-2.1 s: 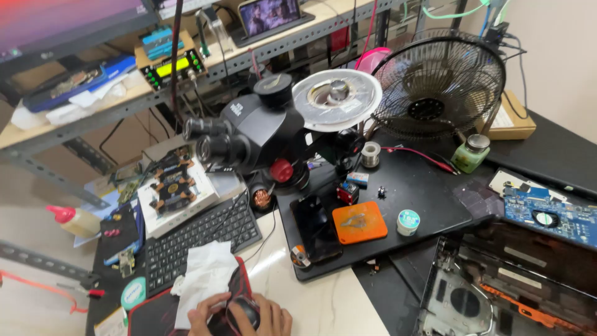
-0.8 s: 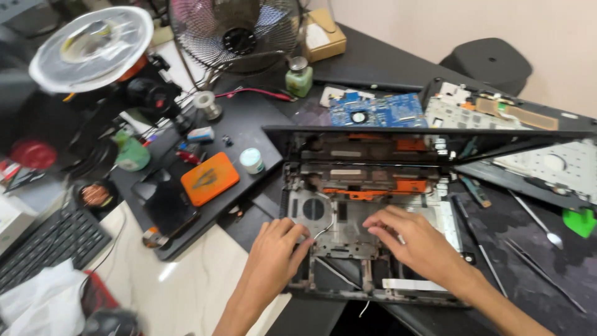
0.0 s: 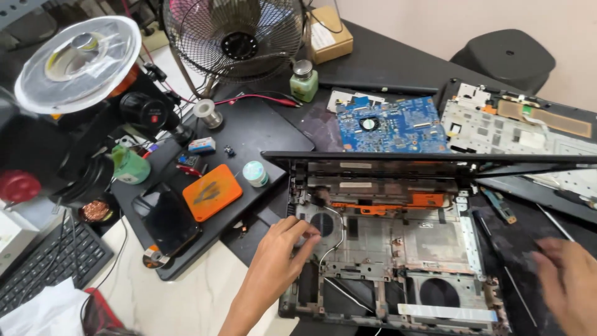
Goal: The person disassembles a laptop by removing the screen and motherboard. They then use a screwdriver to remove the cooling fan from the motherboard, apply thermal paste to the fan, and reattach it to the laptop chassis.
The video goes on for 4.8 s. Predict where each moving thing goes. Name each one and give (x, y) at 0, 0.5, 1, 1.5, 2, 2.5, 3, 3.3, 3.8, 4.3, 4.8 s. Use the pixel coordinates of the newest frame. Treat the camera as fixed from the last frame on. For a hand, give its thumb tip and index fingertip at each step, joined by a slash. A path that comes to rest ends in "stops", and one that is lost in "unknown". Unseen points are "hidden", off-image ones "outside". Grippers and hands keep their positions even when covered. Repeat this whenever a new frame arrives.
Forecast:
black metal tweezers: (453, 282) (352, 261) (347, 260) (354, 253) (358, 258) (358, 257) (352, 256) (352, 257) (361, 261) (368, 255) (369, 236)
thin white cable: (328, 252) (327, 249) (329, 255) (326, 244) (325, 236) (329, 252) (334, 248) (337, 251) (342, 245) (339, 242) (340, 230)
left hand: (316, 239)/(312, 234) (316, 246)/(314, 242) (322, 254)/(315, 252) (324, 262)/(318, 262) (323, 234)/(316, 233) (296, 259)/(306, 238) (308, 255)/(314, 248) (318, 257)/(322, 251) (325, 265)/(338, 256) (330, 259)/(341, 249) (341, 240)/(338, 230)
right hand: (537, 257)/(544, 252) (383, 287)/(353, 253) (363, 277)/(346, 252) (355, 260)/(347, 238) (357, 262)/(352, 243) (363, 263)/(349, 242) (360, 269)/(349, 246) (360, 264)/(350, 251) (363, 266)/(353, 251) (367, 262)/(356, 245) (367, 244)/(356, 227)

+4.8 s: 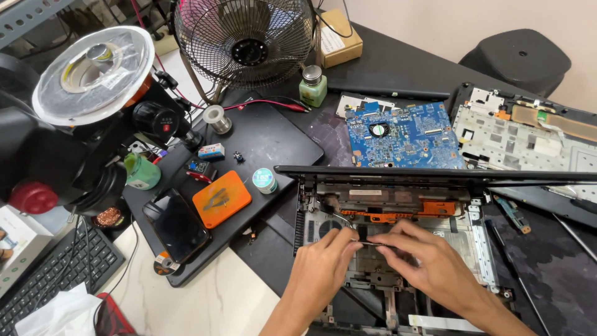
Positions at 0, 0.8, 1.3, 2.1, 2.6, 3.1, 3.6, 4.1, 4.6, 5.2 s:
black metal tweezers: (387, 247) (387, 246) (355, 227) (364, 229) (367, 222) (360, 212) (344, 207) (357, 215) (402, 240) (497, 269)
thin white cable: (354, 238) (320, 237) (293, 241) (318, 230) (379, 199) stops
left hand: (356, 249)/(353, 240) (330, 234)/(332, 226) (322, 234)/(318, 221) (329, 262)/(318, 224) (319, 216)/(327, 199) (310, 208)/(306, 201) (308, 210)/(305, 202) (304, 207)/(302, 197) (324, 215)/(323, 202) (354, 233)/(375, 224)
right hand: (383, 254)/(372, 236) (383, 257)/(370, 235) (359, 239)/(354, 222) (362, 241)/(357, 224) (369, 235)/(361, 217) (369, 228)/(358, 207) (353, 225)/(342, 203) (363, 226)/(356, 208) (400, 251)/(395, 231) (491, 277)/(488, 254)

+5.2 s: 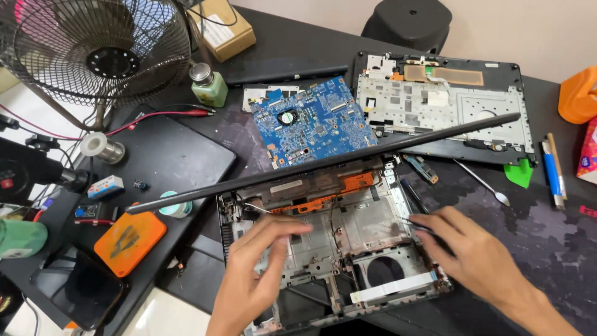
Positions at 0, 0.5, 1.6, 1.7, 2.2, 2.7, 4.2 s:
black metal tweezers: (424, 231) (381, 266) (392, 231) (390, 236) (382, 221) (368, 217) (463, 213)
thin black cable: (332, 229) (334, 244) (349, 239) (345, 238) (329, 225) (333, 222) (392, 187)
left hand: (283, 240)/(301, 225) (329, 266)/(328, 258) (346, 260)/(341, 244) (346, 255)/(340, 244) (319, 233)/(317, 232) (325, 234)/(325, 232) (379, 193)/(383, 182)
right hand: (421, 239)/(415, 218) (395, 276)/(371, 260) (396, 241)/(384, 223) (391, 248)/(382, 234) (386, 231)/(376, 215) (371, 231)/(359, 213) (454, 216)/(453, 203)

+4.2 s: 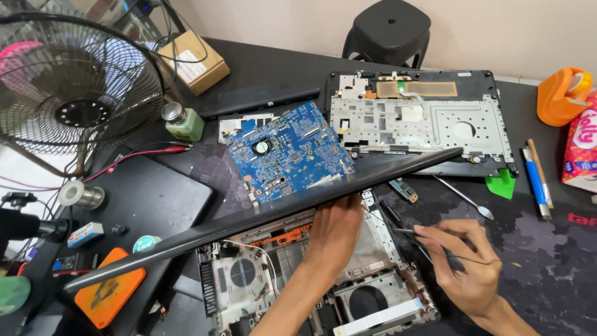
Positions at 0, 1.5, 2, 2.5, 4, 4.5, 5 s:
open black laptop chassis with screen: (294, 240) (291, 252) (285, 260) (285, 260) (275, 241) stops
black metal tweezers: (431, 237) (434, 224) (424, 224) (408, 234) (408, 234) (408, 234) hidden
dark blue-capped screwdriver: (407, 233) (407, 233) (407, 233) (407, 233) (384, 223) (412, 171) (375, 163)
thin black cable: (366, 210) (283, 282) stops
left hand: (352, 217)/(356, 204) (386, 320)/(381, 305) (191, 271)/(198, 269) (265, 285)/(237, 272) (296, 154)/(279, 148) (293, 147)/(278, 141) (294, 146)/(280, 138)
right hand: (427, 237)/(423, 225) (436, 221)/(442, 199) (439, 208)/(438, 193) (377, 260)/(372, 243) (393, 238)/(394, 211) (405, 180)/(451, 141) (384, 168)/(402, 144)

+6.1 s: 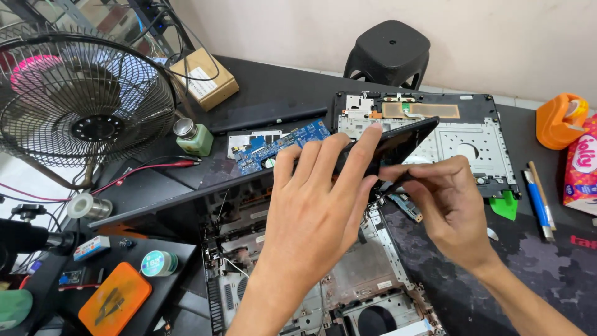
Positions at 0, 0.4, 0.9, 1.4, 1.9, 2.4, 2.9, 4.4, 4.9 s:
dark blue-capped screwdriver: (394, 185) (397, 185) (397, 186) (399, 186) (394, 184) (398, 186) (432, 170) (407, 179) (400, 197)
left hand: (372, 181)/(371, 125) (373, 187)/(373, 130) (371, 188)/(375, 132) (371, 187)/(373, 132) (369, 187)/(371, 132) (369, 188)/(373, 130) (356, 198)/(358, 177) (349, 207)/(356, 181) (347, 208)/(357, 182)
right hand: (412, 186)/(418, 173) (411, 190)/(426, 177) (414, 188)/(422, 177) (404, 194)/(424, 177) (409, 188)/(419, 173) (406, 196)/(422, 180) (447, 173)/(484, 146) (416, 185)/(435, 162) (406, 204)/(417, 190)

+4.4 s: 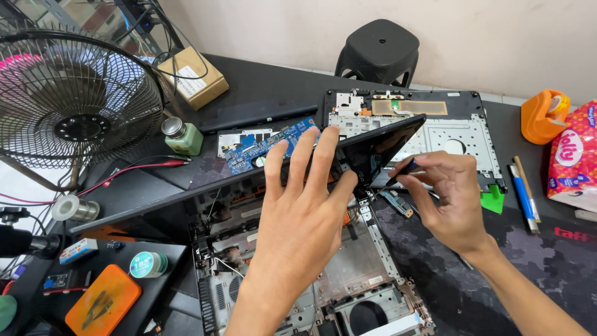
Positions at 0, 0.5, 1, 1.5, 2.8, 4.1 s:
dark blue-capped screwdriver: (396, 176) (388, 195) (391, 186) (386, 190) (384, 185) (388, 177)
right hand: (405, 183)/(423, 159) (395, 201)/(405, 188) (403, 193)/(414, 175) (395, 199)/(405, 183) (400, 182)/(412, 168) (398, 181)/(407, 161)

